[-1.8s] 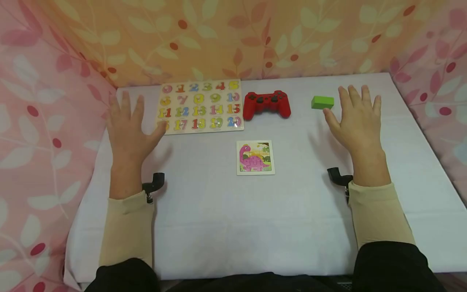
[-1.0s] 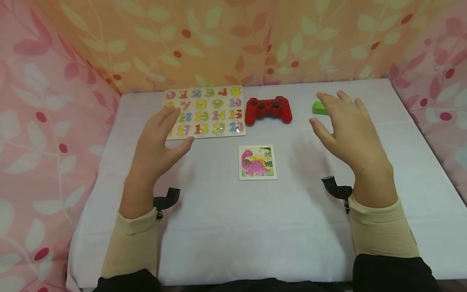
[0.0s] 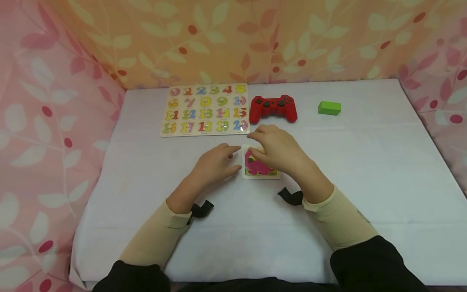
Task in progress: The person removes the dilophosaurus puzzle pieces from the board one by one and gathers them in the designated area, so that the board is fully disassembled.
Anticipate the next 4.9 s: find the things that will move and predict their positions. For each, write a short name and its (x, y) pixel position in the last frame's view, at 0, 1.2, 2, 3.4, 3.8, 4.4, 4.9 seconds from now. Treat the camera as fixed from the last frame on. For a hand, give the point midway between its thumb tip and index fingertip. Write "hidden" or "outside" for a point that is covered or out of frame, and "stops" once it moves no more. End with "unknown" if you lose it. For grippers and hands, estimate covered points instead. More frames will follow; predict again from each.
puzzle piece with pink dinosaur head: (249, 152) (251, 151) (267, 140) (286, 149) stops
left hand: (239, 159) (244, 166) stops
right hand: (248, 144) (249, 153) (268, 140) (286, 148) (287, 148) (289, 144) (278, 138)

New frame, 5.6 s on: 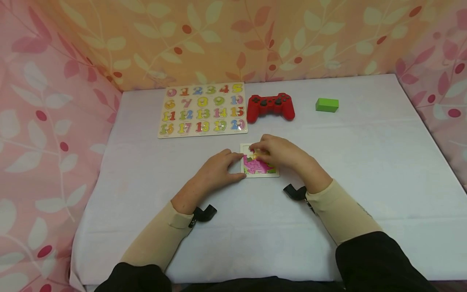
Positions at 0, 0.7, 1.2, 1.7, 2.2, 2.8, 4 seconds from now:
white puzzle piece with pink tab: (256, 151) (256, 150) (262, 148) (275, 134) (298, 126) (301, 139) (299, 145)
right hand: (253, 154) (253, 153) (254, 149) (270, 136) (296, 126) (301, 140) (298, 134)

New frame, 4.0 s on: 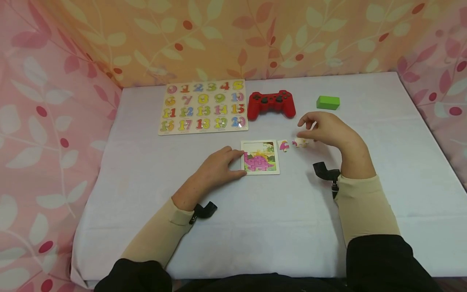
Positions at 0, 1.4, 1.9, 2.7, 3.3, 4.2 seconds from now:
puzzle piece with brown and green treetop: (269, 147) (269, 147) (269, 148) (269, 146) (272, 144) (309, 137)
right hand: (298, 132) (265, 154) (266, 153) (266, 148) (270, 141) (310, 132)

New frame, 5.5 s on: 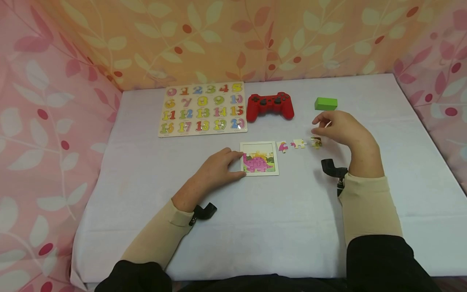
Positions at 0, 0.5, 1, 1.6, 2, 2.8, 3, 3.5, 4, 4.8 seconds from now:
puzzle piece with pink dinosaur neck: (249, 159) (249, 159) (249, 159) (249, 159) (249, 158) (248, 157) (251, 154) (261, 139) (287, 149) (286, 160)
right hand: (313, 128) (297, 127) (265, 145) (247, 162) (246, 161) (245, 158) (246, 156) (261, 139) (289, 150) (287, 160)

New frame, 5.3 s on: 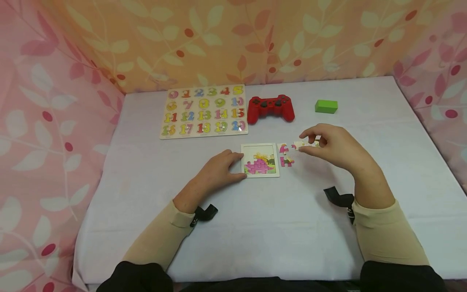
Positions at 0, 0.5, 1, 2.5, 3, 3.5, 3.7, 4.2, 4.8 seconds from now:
pink and yellow puzzle piece: (260, 161) (260, 161) (259, 159) (260, 156) (280, 145) (300, 143) (307, 145) (303, 157) (303, 161)
right hand: (300, 145) (286, 143) (259, 160) (259, 155) (279, 144) (300, 141) (305, 143) (303, 157) (303, 158)

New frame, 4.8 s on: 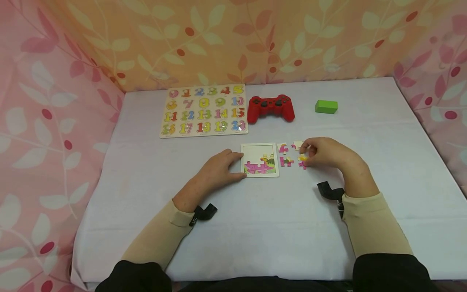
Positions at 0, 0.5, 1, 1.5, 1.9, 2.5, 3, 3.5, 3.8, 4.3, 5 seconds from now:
yellow and green puzzle piece: (269, 160) (269, 160) (269, 160) (269, 160) (269, 159) (268, 158) (269, 153) (292, 140) (310, 140) (325, 154) (321, 163)
right hand: (303, 159) (307, 142) (289, 141) (269, 160) (270, 162) (270, 161) (270, 154) (295, 141) (313, 142) (329, 148) (326, 161)

